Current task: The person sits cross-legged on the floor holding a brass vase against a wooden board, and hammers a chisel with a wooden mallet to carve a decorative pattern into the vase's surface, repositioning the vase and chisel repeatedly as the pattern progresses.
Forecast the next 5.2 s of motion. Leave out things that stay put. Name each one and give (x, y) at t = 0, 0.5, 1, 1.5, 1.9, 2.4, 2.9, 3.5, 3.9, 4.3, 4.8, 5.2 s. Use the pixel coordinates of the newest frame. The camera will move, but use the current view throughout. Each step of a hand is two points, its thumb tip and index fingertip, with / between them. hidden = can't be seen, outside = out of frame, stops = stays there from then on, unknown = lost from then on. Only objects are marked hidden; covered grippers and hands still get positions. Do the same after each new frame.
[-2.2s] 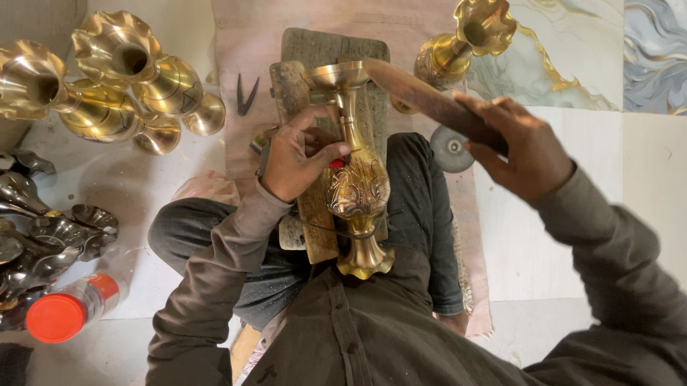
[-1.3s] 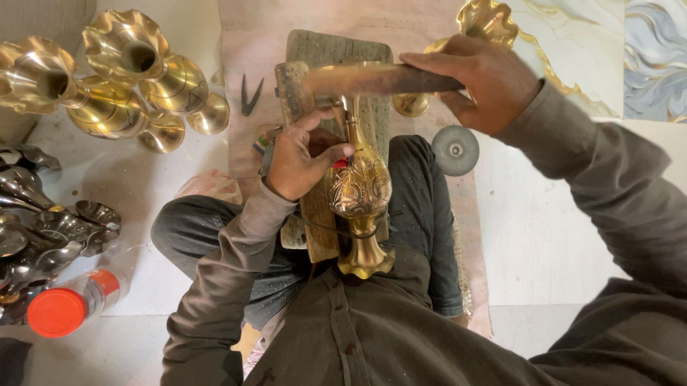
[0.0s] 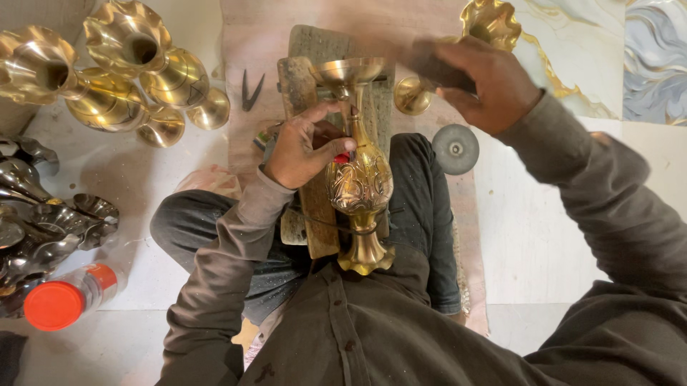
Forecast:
long wooden mallet stick: (413, 58) (404, 82) (408, 86) (411, 84) (423, 72) (419, 86) (418, 82) (455, 54) (450, 59) (427, 83) (453, 72) (426, 103)
small metal chisel: (349, 113) (349, 116) (350, 118) (352, 118) (351, 120) (355, 122) (354, 120) (356, 121) (356, 121) (355, 122) (355, 124) (353, 132)
left hand: (350, 145)/(345, 106) (353, 147)/(352, 109) (353, 146)/(353, 104) (355, 146)/(356, 110) (355, 150)/(359, 111) (358, 148)/(361, 109) (357, 149)/(362, 111) (356, 151)/(367, 115) (355, 150)/(369, 115) (356, 150)/(369, 109) (357, 152)/(374, 116) (353, 151)/(368, 117)
right hand: (441, 92)/(418, 50) (445, 92)/(429, 53) (448, 90)/(433, 52) (450, 98)/(427, 56) (449, 99)/(436, 59) (454, 103)/(441, 59) (455, 102)/(438, 58) (458, 104)/(443, 63) (458, 104)/(458, 50) (461, 105)/(447, 57) (462, 105)/(461, 55) (464, 111)/(450, 75)

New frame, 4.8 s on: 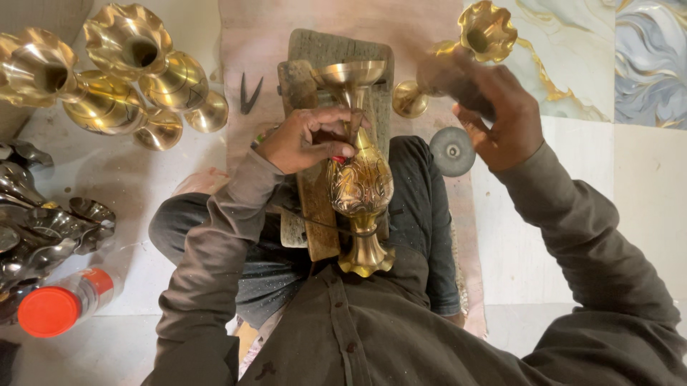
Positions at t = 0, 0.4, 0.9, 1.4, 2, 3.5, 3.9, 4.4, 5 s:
long wooden mallet stick: (451, 75) (425, 106) (416, 177) (431, 174) (428, 130) (408, 65) (413, 75) (410, 75) (409, 56)
small metal chisel: (354, 127) (352, 134) (373, 144) (380, 145) (342, 138) (340, 126) stops
left hand: (357, 155)/(373, 119) (353, 154)/(367, 120) (371, 166)/(385, 125) (373, 166)/(395, 127) (347, 153)/(328, 126) (354, 148)/(335, 118) (356, 149)/(338, 120) (357, 148)/(344, 119) (355, 150)/(343, 117)
right hand: (460, 108)/(459, 59) (462, 114)/(448, 79) (428, 206)/(430, 165) (452, 200)/(450, 164) (458, 130)/(436, 115) (446, 75)/(408, 38) (447, 71)/(406, 47) (450, 69)/(416, 44) (449, 79)/(421, 33)

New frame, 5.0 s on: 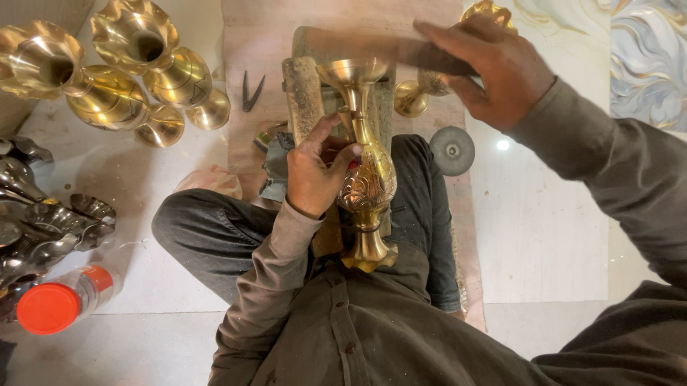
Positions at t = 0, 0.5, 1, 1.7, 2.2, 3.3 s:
long wooden mallet stick: (413, 51) (422, 36) (411, 52) (424, 121) (416, 101) (363, 76)
small metal chisel: (347, 122) (348, 121) (347, 121) (331, 147) (332, 165) (334, 153)
left hand: (358, 146)/(346, 113) (360, 147)/(347, 114) (359, 145)/(345, 114) (342, 150)/(324, 134) (351, 161)/(321, 141) (351, 158)/(323, 135)
right hand: (452, 74)/(425, 28) (451, 73)/(430, 28) (454, 76)/(430, 30) (448, 122)/(422, 99) (442, 101)/(403, 91) (419, 71)/(355, 43)

